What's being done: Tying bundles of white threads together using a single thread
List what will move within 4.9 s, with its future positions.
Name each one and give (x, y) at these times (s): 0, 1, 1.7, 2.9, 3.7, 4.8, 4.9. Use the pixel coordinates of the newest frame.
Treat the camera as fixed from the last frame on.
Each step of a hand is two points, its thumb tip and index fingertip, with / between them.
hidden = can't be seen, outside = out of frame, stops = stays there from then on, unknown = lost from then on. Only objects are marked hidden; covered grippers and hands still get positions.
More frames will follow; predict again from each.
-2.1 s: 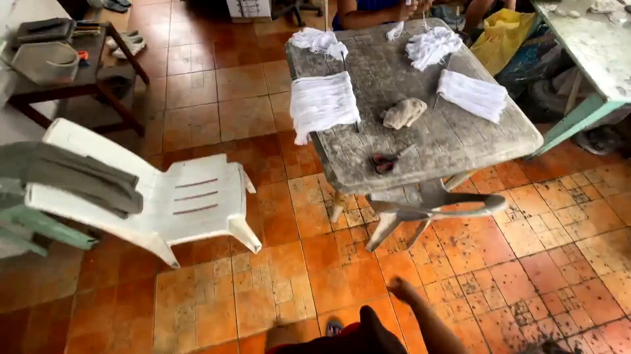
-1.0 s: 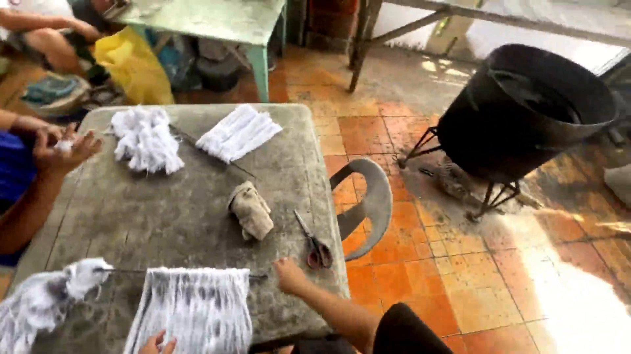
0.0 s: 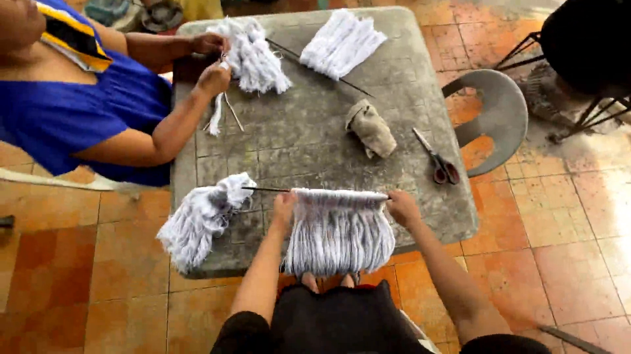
metal rod draped with white threads: (338, 226) (335, 199) (320, 256) (334, 245) (324, 223) stops
knotted bundle of white threads: (202, 216) (202, 216) (202, 216) (202, 216) (200, 222) (188, 223) (186, 222)
left hand: (293, 195)/(289, 196) (309, 235)/(274, 218) (297, 263)/(303, 252) (266, 206)/(273, 205) (226, 216)/(230, 202) (217, 232)/(224, 212) (215, 229)/(222, 209)
right hand: (390, 203)/(390, 203) (415, 202)/(412, 197) (399, 258)/(397, 254) (380, 209)/(381, 203) (317, 236)/(319, 227) (233, 225)/(234, 225) (237, 228)/(237, 223)

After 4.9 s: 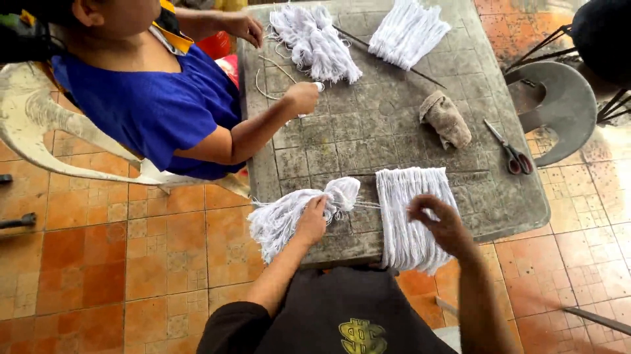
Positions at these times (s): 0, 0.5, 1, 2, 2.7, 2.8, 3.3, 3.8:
knotted bundle of white threads: (294, 212) (294, 217) (310, 213) (301, 209) stops
single white thread: (380, 206) (367, 220) (393, 213) (378, 224) (376, 210) (367, 210) (369, 211) (370, 219)
left hand: (320, 219)/(325, 198) (362, 196)/(377, 185) (321, 218)/(313, 213) (359, 238)/(362, 251) (374, 221)/(368, 216) (372, 213)/(360, 208) (369, 217)/(363, 219) (357, 214)/(357, 217)
right hand: (407, 215)/(406, 210) (374, 211)/(375, 207) (432, 177)/(428, 173) (407, 195)/(392, 192) (380, 198)/(363, 189) (374, 203)/(359, 194) (380, 197)/(362, 191) (393, 188)/(374, 185)

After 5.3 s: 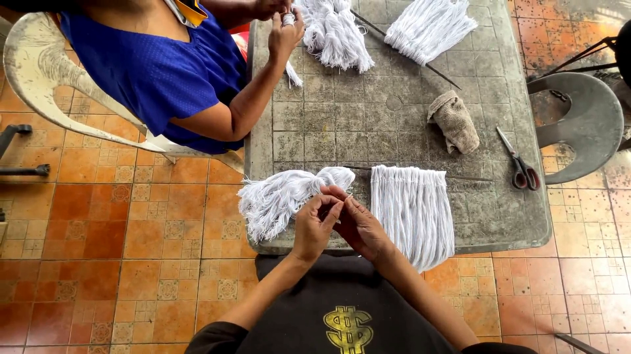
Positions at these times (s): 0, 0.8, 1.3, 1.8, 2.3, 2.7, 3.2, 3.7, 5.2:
single white thread: (341, 205) (348, 182) (321, 183) (279, 207) (221, 227) (26, 222) outside outside (386, 203)
left hand: (342, 203)/(341, 204) (295, 192)/(298, 186) (240, 185)/(242, 175) (208, 201)/(206, 203) (216, 238)/(223, 239) (47, 212)/(64, 212) outside outside (385, 202)/(388, 200)
right hand: (346, 201)/(332, 190) (372, 176)/(360, 165) (416, 159)/(402, 158) (346, 213)/(340, 208) (226, 225)/(219, 219) (38, 236)/(22, 234) (5, 178)/outside (6, 159)/outside (388, 199)/(383, 200)

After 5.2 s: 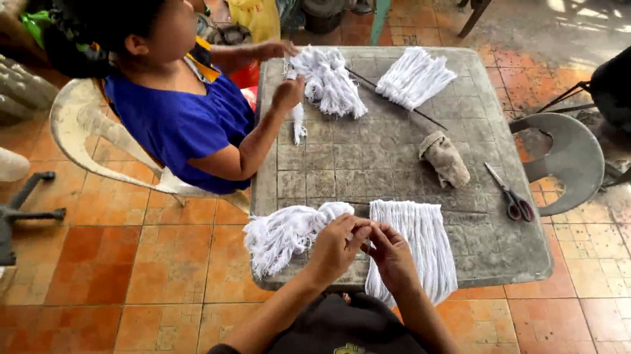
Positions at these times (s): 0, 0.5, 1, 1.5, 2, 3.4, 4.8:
single white thread: (371, 228) (368, 255) (385, 231) (370, 224) (366, 231) hidden hidden
left hand: (367, 225)/(370, 224) (370, 224)/(371, 228) (374, 217)/(374, 222) (359, 213)/(361, 218) (364, 223)/(361, 224) (335, 234)/(336, 233) (339, 226)/(338, 225)
right hand: (374, 226)/(370, 227) (381, 231)/(381, 235) (392, 225)/(383, 230) (380, 225)/(375, 230) (369, 232)/(358, 226) (485, 218)/(472, 225) (375, 242)/(372, 240)

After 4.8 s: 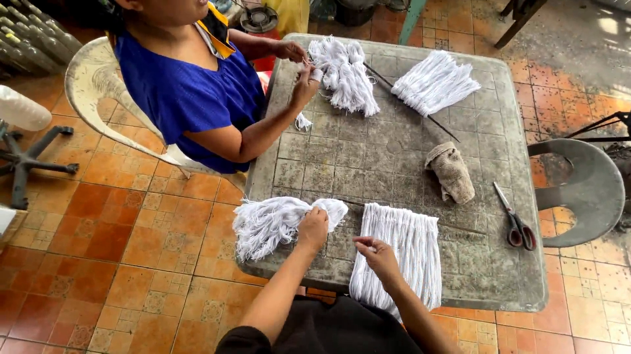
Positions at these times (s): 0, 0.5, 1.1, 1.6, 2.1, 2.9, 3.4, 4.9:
single white thread: hidden (331, 223) (329, 224) (385, 253) (392, 224) (353, 252) (351, 237) (350, 235)
left hand: (326, 221)/(325, 221) (327, 217)/(327, 217) (326, 224)/(325, 213) (307, 208)/(313, 200) (338, 239)/(349, 240) (355, 227)/(363, 231) (340, 249)/(349, 246) (354, 232)/(356, 239)
right hand: (356, 244)/(353, 241) (327, 222)/(328, 218) (332, 221)/(335, 220) (427, 279)/(451, 295) (437, 207)/(434, 211) (369, 266)/(360, 272) (370, 228)/(361, 233) (348, 249)/(348, 244)

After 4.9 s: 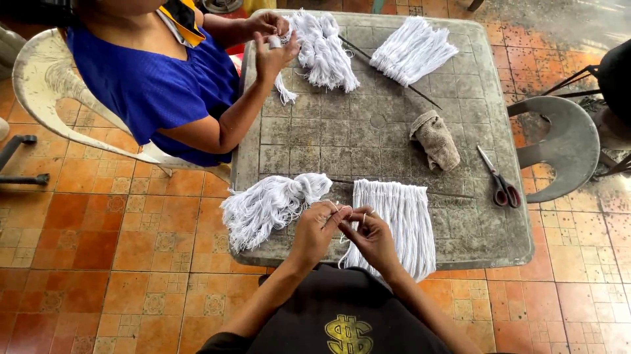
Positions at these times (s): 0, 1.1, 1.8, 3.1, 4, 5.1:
single white thread: (342, 212) (350, 223) (346, 222) (380, 190) (358, 194) (322, 223)
left hand: (346, 208)/(349, 215) (342, 222)/(345, 239) (346, 223)/(344, 245) (287, 207)/(287, 199) (278, 186)/(277, 182) (322, 198)/(320, 195)
right hand: (342, 226)/(341, 221) (351, 214)/(345, 215) (350, 218)/(343, 213) (461, 173)/(462, 177) (427, 198)/(430, 201) (321, 209)/(321, 199)

